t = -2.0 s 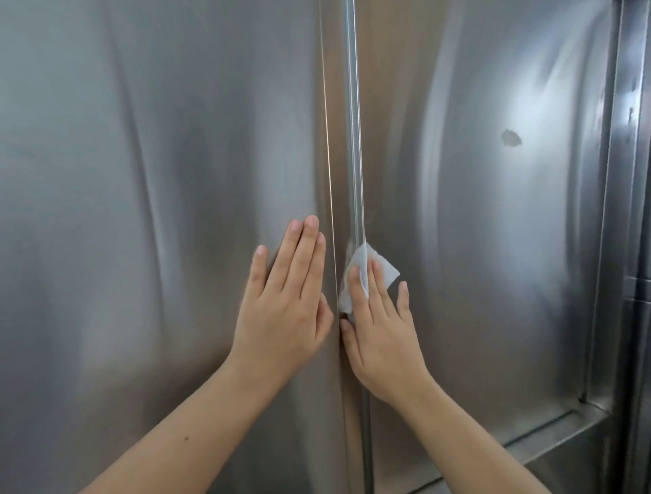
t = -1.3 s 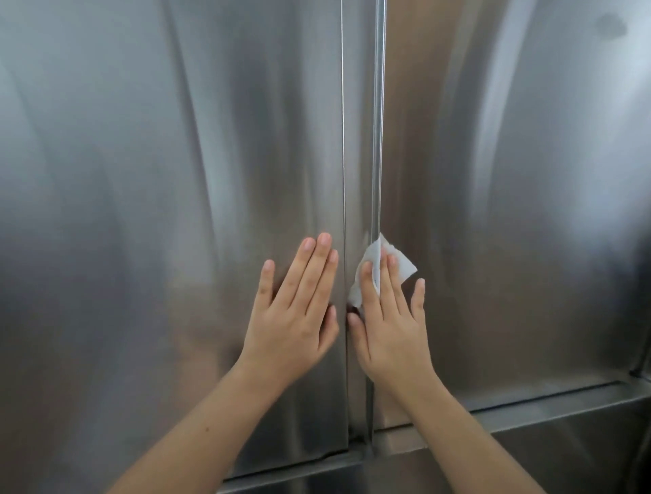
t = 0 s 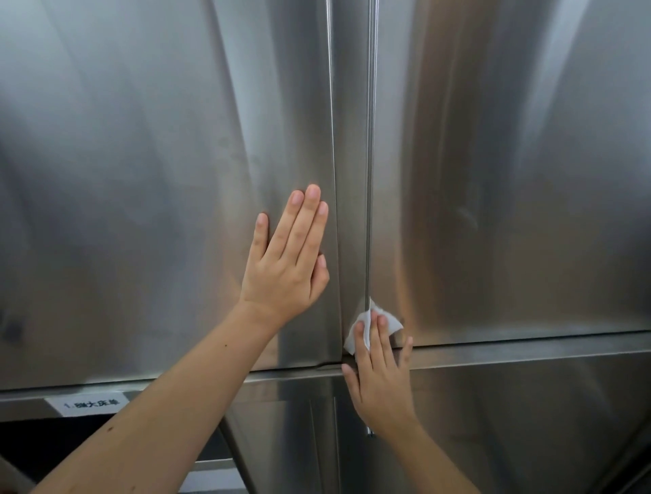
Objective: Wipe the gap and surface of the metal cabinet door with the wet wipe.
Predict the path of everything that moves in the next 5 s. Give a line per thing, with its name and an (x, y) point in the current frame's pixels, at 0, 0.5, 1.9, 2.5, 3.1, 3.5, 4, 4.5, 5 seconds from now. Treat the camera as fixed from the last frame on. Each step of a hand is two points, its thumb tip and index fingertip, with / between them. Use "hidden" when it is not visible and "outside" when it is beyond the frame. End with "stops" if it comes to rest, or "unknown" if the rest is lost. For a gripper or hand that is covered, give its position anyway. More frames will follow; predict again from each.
white wet wipe: (372, 326) (372, 312) (372, 338) (375, 280) (372, 18) outside outside outside outside
left hand: (316, 246)/(318, 196) (315, 245)/(317, 195) (317, 256)/(319, 206) (317, 237)/(326, 184) (261, 26)/outside outside outside outside outside
right hand: (349, 352)/(362, 319) (345, 341)/(362, 306) (346, 366)/(362, 333) (343, 306)/(365, 273) (314, 65)/(367, 7) outside outside unknown

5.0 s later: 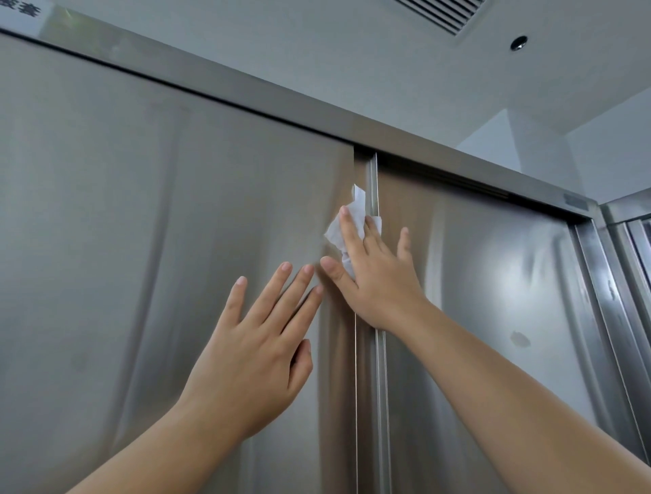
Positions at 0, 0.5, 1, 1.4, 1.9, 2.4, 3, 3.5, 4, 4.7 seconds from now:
white wet wipe: (353, 226) (356, 208) (352, 197) (357, 194) (357, 173) (356, 183) (357, 202) (359, 234) (362, 273) (363, 332)
left hand: (304, 335)/(308, 288) (302, 338)/(306, 291) (302, 339)/(307, 290) (302, 337)/(310, 288) (301, 340)/(309, 294) (301, 340)/(309, 291) (301, 339)/(307, 288) (298, 337)/(302, 284) (299, 337)/(300, 283) (296, 379)/(292, 316)
right hand: (325, 258)/(344, 203) (333, 233)/(353, 182) (314, 237)/(346, 180) (317, 227)/(350, 175) (319, 202)/(350, 153) (317, 216)/(348, 164) (311, 239)/(349, 183) (322, 274)/(349, 214) (319, 318)/(352, 254) (324, 387)/(349, 314)

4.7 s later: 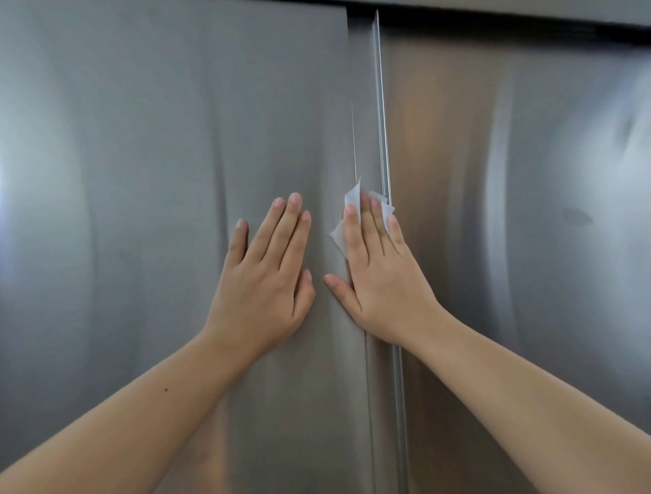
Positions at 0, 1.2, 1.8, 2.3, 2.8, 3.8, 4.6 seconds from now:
white wet wipe: (362, 217) (368, 227) (371, 283) (379, 415) outside outside outside
left hand: (302, 264)/(295, 211) (301, 265)/(297, 208) (306, 281)/(300, 225) (316, 412)/(312, 355) (313, 431)/(313, 374) (316, 450)/(312, 389) (316, 449)/(312, 388)
right hand: (325, 268)/(349, 202) (325, 284)/(352, 212) (331, 333)/(356, 267) (336, 475)/(368, 398) outside/(377, 493) outside outside

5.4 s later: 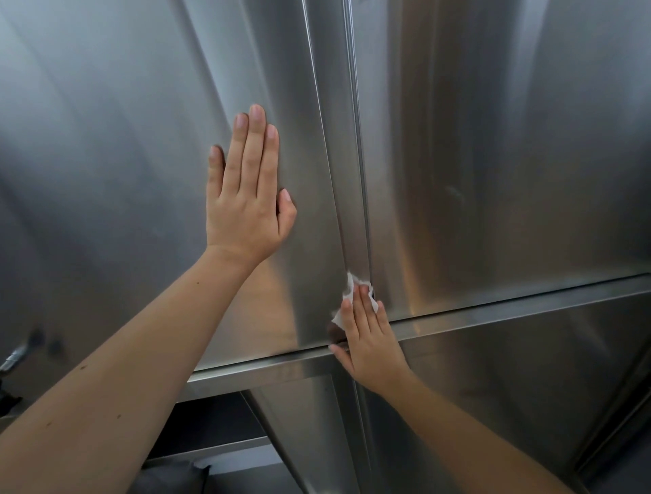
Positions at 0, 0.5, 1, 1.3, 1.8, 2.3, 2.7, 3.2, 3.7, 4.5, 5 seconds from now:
white wet wipe: (354, 300) (351, 273) (356, 311) (346, 240) (324, 92) outside outside outside outside outside outside
left hand: (277, 178)/(261, 119) (276, 178)/(260, 118) (278, 180)/(263, 121) (277, 176)/(263, 118) (220, 109)/(201, 34) outside outside outside outside outside outside
right hand: (329, 341)/(350, 290) (324, 314)/(347, 261) (330, 350)/(350, 297) (318, 281)/(338, 225) (286, 155)/(310, 75) outside outside unknown

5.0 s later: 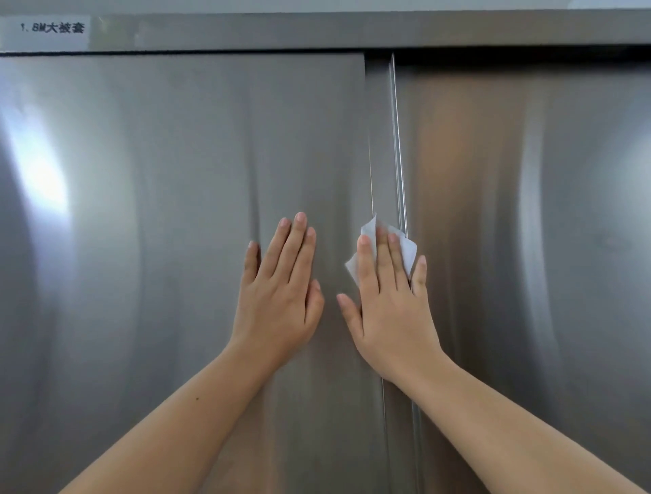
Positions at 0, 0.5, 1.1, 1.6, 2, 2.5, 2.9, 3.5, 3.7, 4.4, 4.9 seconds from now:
white wet wipe: (380, 253) (386, 351) (395, 488) outside outside outside outside outside outside outside outside
left hand: (310, 278)/(303, 231) (329, 372)/(327, 318) outside/(342, 440) outside outside outside outside outside unknown
right hand: (346, 289)/(371, 240) (349, 395)/(375, 337) outside/(385, 464) outside outside outside outside outside outside outside outside

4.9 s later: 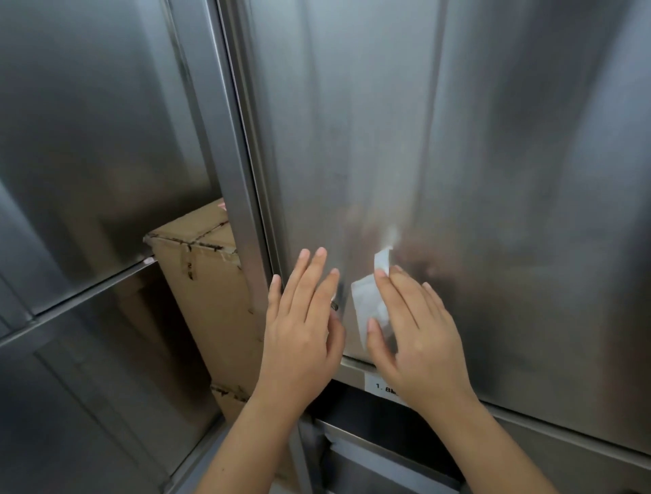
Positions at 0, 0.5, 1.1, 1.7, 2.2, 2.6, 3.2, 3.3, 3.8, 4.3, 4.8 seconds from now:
white wet wipe: (373, 296) (312, 197) (271, 123) outside outside outside outside outside outside outside outside
left hand: (328, 305)/(334, 268) (254, 215)/(272, 178) (212, 140)/(230, 93) (201, 30)/outside outside outside outside outside outside outside outside
right hand: (377, 310)/(384, 270) (306, 215)/(336, 169) (255, 163)/(261, 100) (261, 24)/outside outside outside outside outside outside outside outside

